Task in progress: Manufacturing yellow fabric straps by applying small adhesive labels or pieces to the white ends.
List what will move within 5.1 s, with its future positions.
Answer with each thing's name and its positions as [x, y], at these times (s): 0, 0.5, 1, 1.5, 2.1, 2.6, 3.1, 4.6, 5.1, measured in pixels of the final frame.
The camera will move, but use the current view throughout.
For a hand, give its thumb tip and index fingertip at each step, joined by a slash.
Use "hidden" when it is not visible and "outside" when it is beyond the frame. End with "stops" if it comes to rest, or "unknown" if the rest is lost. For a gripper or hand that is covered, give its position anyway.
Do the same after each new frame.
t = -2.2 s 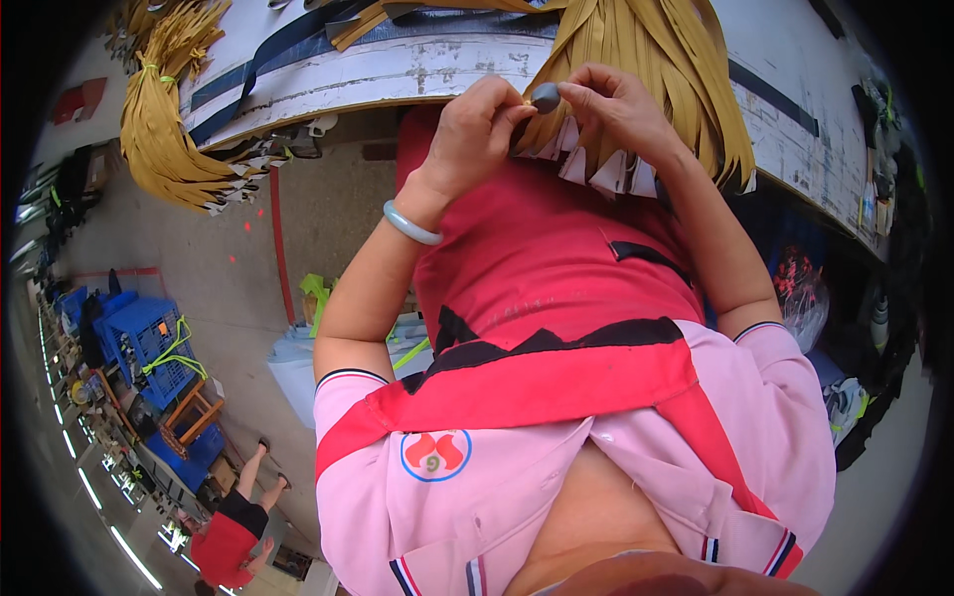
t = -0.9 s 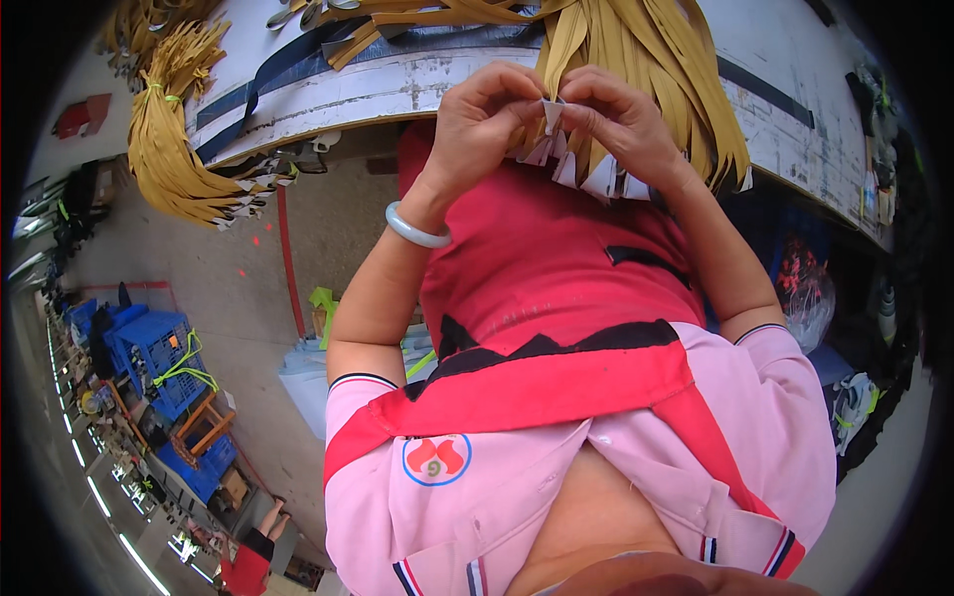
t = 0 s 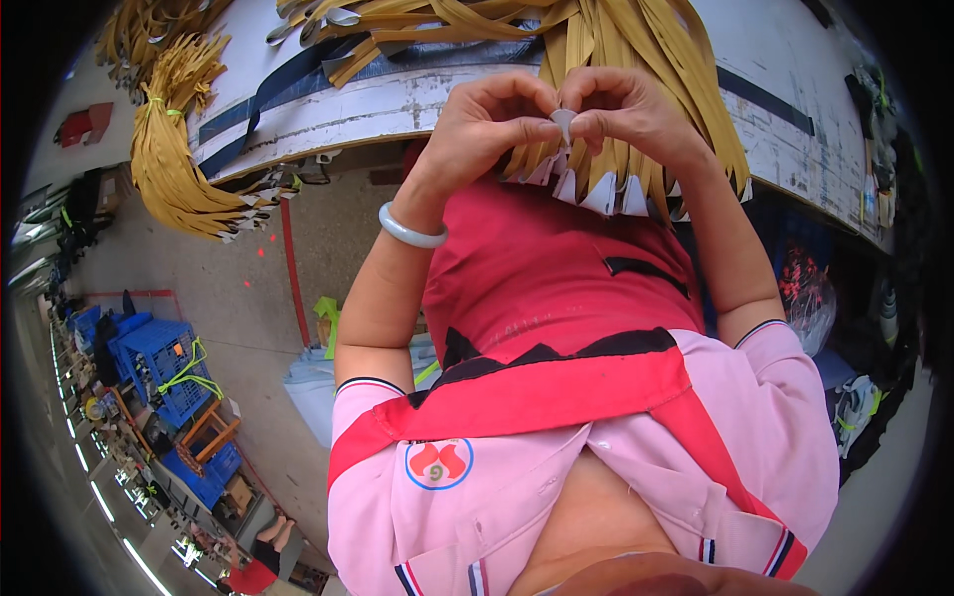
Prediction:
yellow fabric strap with white-gray tip: [571, 63] [542, 73] [541, 79] [542, 81] hidden hidden hidden hidden hidden
yellow fabric strap with white-gray tip: hidden hidden hidden hidden hidden hidden [583, 135] [535, 92] [552, 74]
left hand: [553, 130]/[553, 112] [531, 89]/[525, 85] [507, 95]/[511, 78] [520, 116]/[518, 117] [508, 159]/[510, 153] [574, 159]/[576, 147] [572, 145]/[576, 139] [515, 148]/[522, 143] [526, 142]/[534, 131]
right hand: [572, 124]/[567, 118] [541, 101]/[554, 98] [546, 88]/[537, 84] [546, 93]/[558, 106] [564, 142]/[566, 135] [597, 162]/[601, 153] [603, 169]/[607, 162] [572, 163]/[563, 147] [556, 142]/[559, 131]

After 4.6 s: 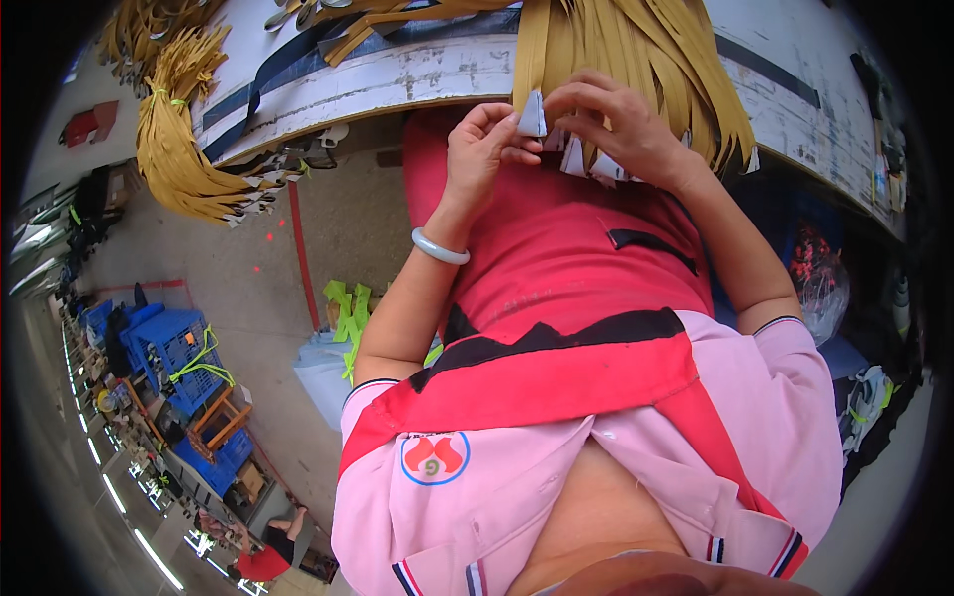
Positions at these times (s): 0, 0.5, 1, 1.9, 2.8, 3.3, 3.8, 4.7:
yellow fabric strap with white-gray tip: [531, 63] [538, 41] [534, 11] [529, 23] [475, 51] stops
yellow fabric strap with white-gray tip: hidden hidden hidden hidden [530, 81] [515, 99] [519, 69] [530, 53]
left hand: [511, 115]/[518, 111] [519, 106]/[527, 95] [527, 71]/[526, 57] [527, 82]/[526, 74] [503, 124]/[500, 116] [507, 175]/[502, 137] [497, 163]/[493, 135] [508, 131]/[507, 108]
right hand: [567, 126]/[557, 111] [549, 105]/[551, 94] [542, 67]/[548, 66] [535, 56]/[544, 70] [557, 112]/[571, 110] [523, 149]/[521, 139] [505, 143]/[502, 132] [511, 94]/[513, 103]

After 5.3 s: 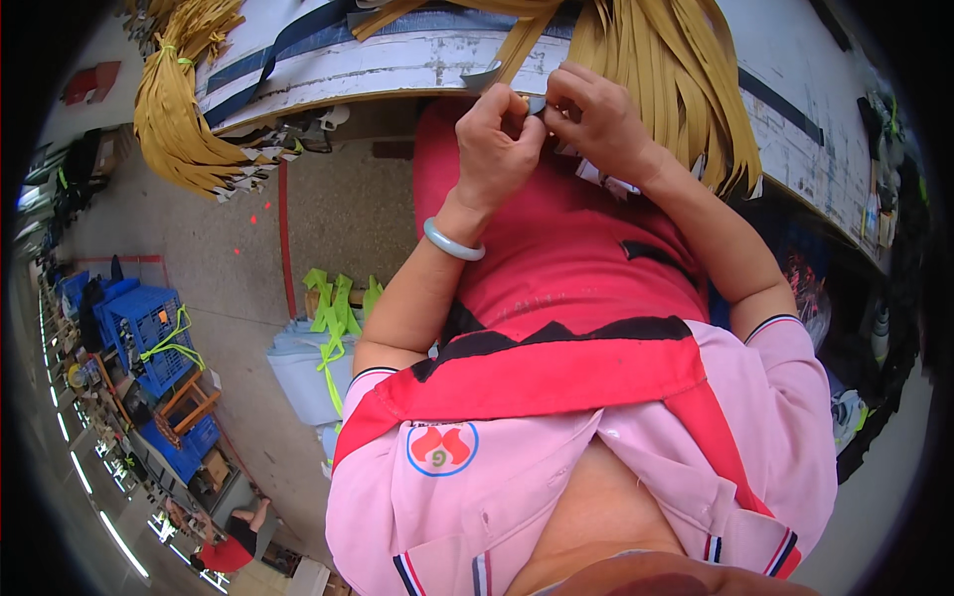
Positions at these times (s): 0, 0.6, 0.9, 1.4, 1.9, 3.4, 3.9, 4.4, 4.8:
yellow fabric strap with white-gray tip: [574, 63] [564, 66] [534, 60] [547, 66] hidden hidden hidden hidden hidden
yellow fabric strap with white-gray tip: hidden hidden hidden hidden hidden [577, 75] [525, 79] [547, 68] [566, 47]
left hand: [531, 113]/[528, 117] [554, 135]/[538, 126] [484, 100]/[470, 113] [533, 133]/[506, 135] [524, 92]/[517, 79] [557, 132]/[551, 118] [499, 147]/[483, 115] [513, 148]/[509, 126] [521, 108]/[517, 92]
right hand: [546, 111]/[557, 103] [550, 107]/[560, 124] [611, 86]/[619, 106] [551, 86]/[563, 110] [570, 99]/[578, 114] [581, 103]/[588, 106] [543, 137]/[541, 125] [528, 124]/[529, 128] [545, 96]/[539, 101]

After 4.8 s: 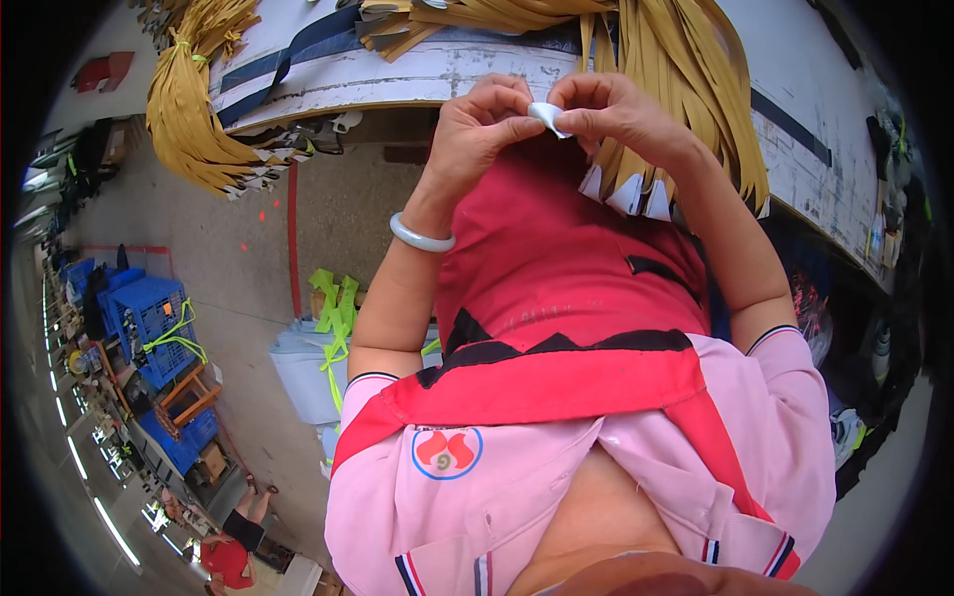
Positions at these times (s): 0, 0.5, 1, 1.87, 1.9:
yellow fabric strap with white-gray tip: [581, 67] [559, 75] [579, 74] [577, 57] [577, 54]
left hand: [535, 124]/[531, 109] [536, 118]/[528, 118] [525, 123]/[528, 116] [538, 132]/[528, 136] [529, 121]/[519, 128]
right hand: [558, 115]/[553, 118] [544, 122]/[552, 122] [562, 100]/[558, 112] [581, 108]/[591, 121] [586, 104]/[596, 118]

